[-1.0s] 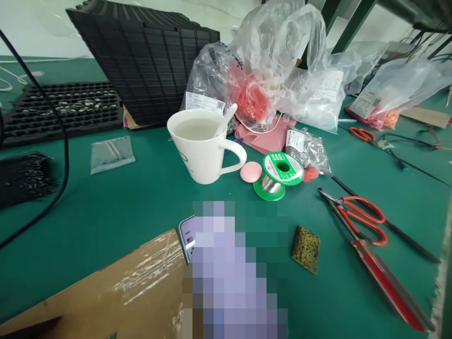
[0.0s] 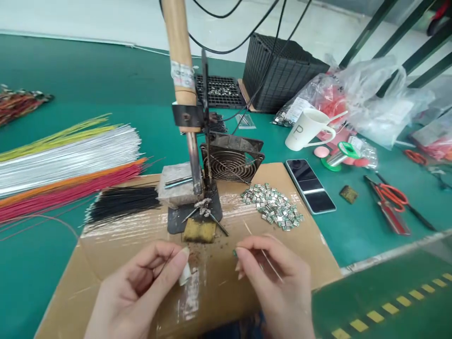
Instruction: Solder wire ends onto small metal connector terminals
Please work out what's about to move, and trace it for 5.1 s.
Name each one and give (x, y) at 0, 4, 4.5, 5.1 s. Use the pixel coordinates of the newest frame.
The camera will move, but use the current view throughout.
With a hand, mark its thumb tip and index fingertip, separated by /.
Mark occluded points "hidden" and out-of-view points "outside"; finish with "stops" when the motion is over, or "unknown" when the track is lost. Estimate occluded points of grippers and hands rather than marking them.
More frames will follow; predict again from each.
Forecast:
small metal connector with attached wires: (236, 254) (207, 244) (205, 235) (203, 226)
thin silver solder wire: (264, 253) (241, 224) (223, 280) (230, 260)
small white pad: (185, 275) (199, 241) (197, 232) (197, 225)
left hand: (188, 256)/(180, 265) (193, 246)/(186, 252) (195, 235)/(190, 242) (196, 230)/(187, 239)
right hand: (240, 253)/(235, 258) (244, 231)/(231, 219) (216, 263)/(215, 273) (220, 244)/(217, 251)

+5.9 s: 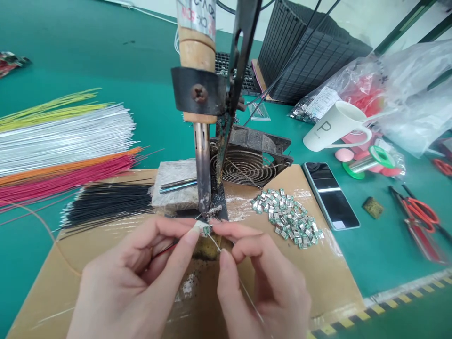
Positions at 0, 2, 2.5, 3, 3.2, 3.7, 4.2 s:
small metal connector with attached wires: (208, 230) (205, 217) stops
thin silver solder wire: (242, 284) (241, 267) stops
small white pad: (200, 226) (195, 213) stops
left hand: (196, 236)/(185, 236) (193, 229)/(182, 224) stops
right hand: (229, 257)/(224, 272) (224, 245)/(225, 254) (222, 246)/(223, 259) (223, 245)/(223, 256) stops

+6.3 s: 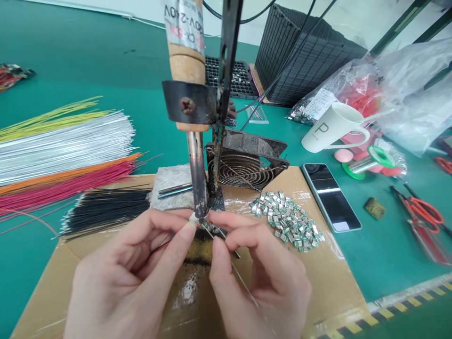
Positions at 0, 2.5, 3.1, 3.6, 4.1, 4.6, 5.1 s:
small metal connector with attached wires: (202, 222) (204, 222) (205, 222) (206, 222) (205, 222) (206, 222) (214, 254)
small white pad: hidden (193, 219) (194, 221) (194, 220) (194, 220) (195, 221) (203, 249)
right hand: (217, 248)/(217, 260) (218, 248)/(216, 262) (217, 246)/(218, 259) (216, 244)/(217, 257) (216, 245)/(217, 256) (217, 248)/(217, 258) (227, 236)/(227, 289)

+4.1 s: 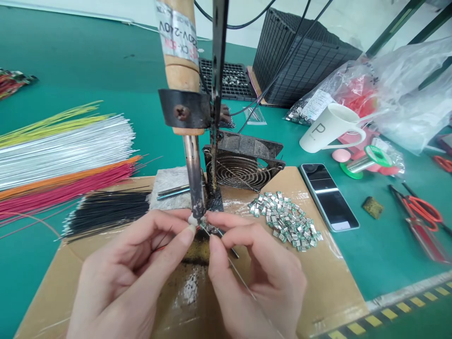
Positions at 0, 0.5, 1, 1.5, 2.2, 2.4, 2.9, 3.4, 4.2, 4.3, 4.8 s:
small metal connector with attached wires: (203, 222) (204, 223) (212, 254) (223, 292) (220, 287) (219, 286) (219, 289) (219, 291) (222, 291) stops
thin silver solder wire: (234, 269) (236, 270) (241, 266) (262, 307) (253, 299) (253, 298) (256, 304) (258, 311) (263, 331) (270, 335) (272, 330)
small white pad: (193, 220) (194, 222) (201, 249) (113, 239) (12, 201) outside outside (31, 254) hidden hidden hidden
single white wire: hidden hidden hidden hidden hidden hidden outside hidden hidden hidden (17, 316)
left hand: (187, 237)/(179, 233) (198, 235)/(189, 234) (199, 270)/(194, 269) (108, 273)/(113, 250) (39, 176)/(24, 174) (38, 173)/(25, 174) outside (59, 218)/(64, 247) (180, 327)/(212, 320) (194, 324)/(220, 328) (214, 286)/(209, 296)
right hand: (214, 245)/(214, 254) (215, 247)/(214, 257) (225, 236)/(225, 288) (221, 282)/(222, 312) (218, 281)/(219, 296) (220, 281)/(219, 296) unknown

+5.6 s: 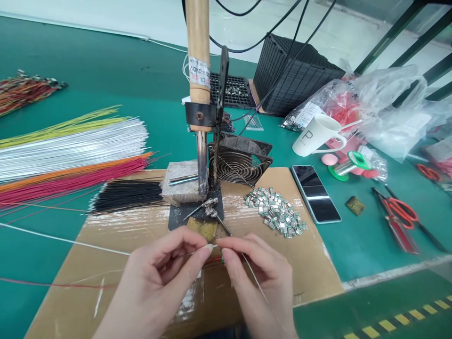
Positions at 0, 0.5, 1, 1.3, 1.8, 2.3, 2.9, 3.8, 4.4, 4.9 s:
small metal connector with attached wires: (222, 256) (223, 256) (218, 258) (218, 257) (217, 255) (227, 243) (224, 243) (214, 222) (207, 210) (205, 205)
thin silver solder wire: (253, 273) (253, 270) (253, 263) (253, 263) (252, 263) (261, 257) (256, 267) (240, 258) (232, 242) (229, 235)
small white pad: hidden hidden hidden hidden hidden (217, 248) (216, 240) (206, 221) (200, 210) (198, 205)
single white wire: (85, 244) (87, 244) (92, 246) (95, 244) (94, 246) (99, 237) (100, 249) (103, 245) (97, 238) (95, 236)
left hand: (212, 251)/(208, 261) (213, 250)/(211, 261) (200, 256)/(205, 257) (202, 257)/(210, 259) (202, 251)/(203, 252) (211, 287)/(203, 294) (215, 248)/(215, 255) (208, 227)/(202, 230) (198, 215)/(193, 218) (193, 212)/(189, 215)
right hand: (225, 251)/(214, 247) (225, 250)/(215, 245) (215, 246)/(214, 253) (218, 247)/(215, 256) (220, 245)/(216, 251) (228, 240)/(221, 240) (236, 235)/(220, 233) (226, 243)/(228, 248) (219, 227)/(219, 233) (217, 223)/(216, 226)

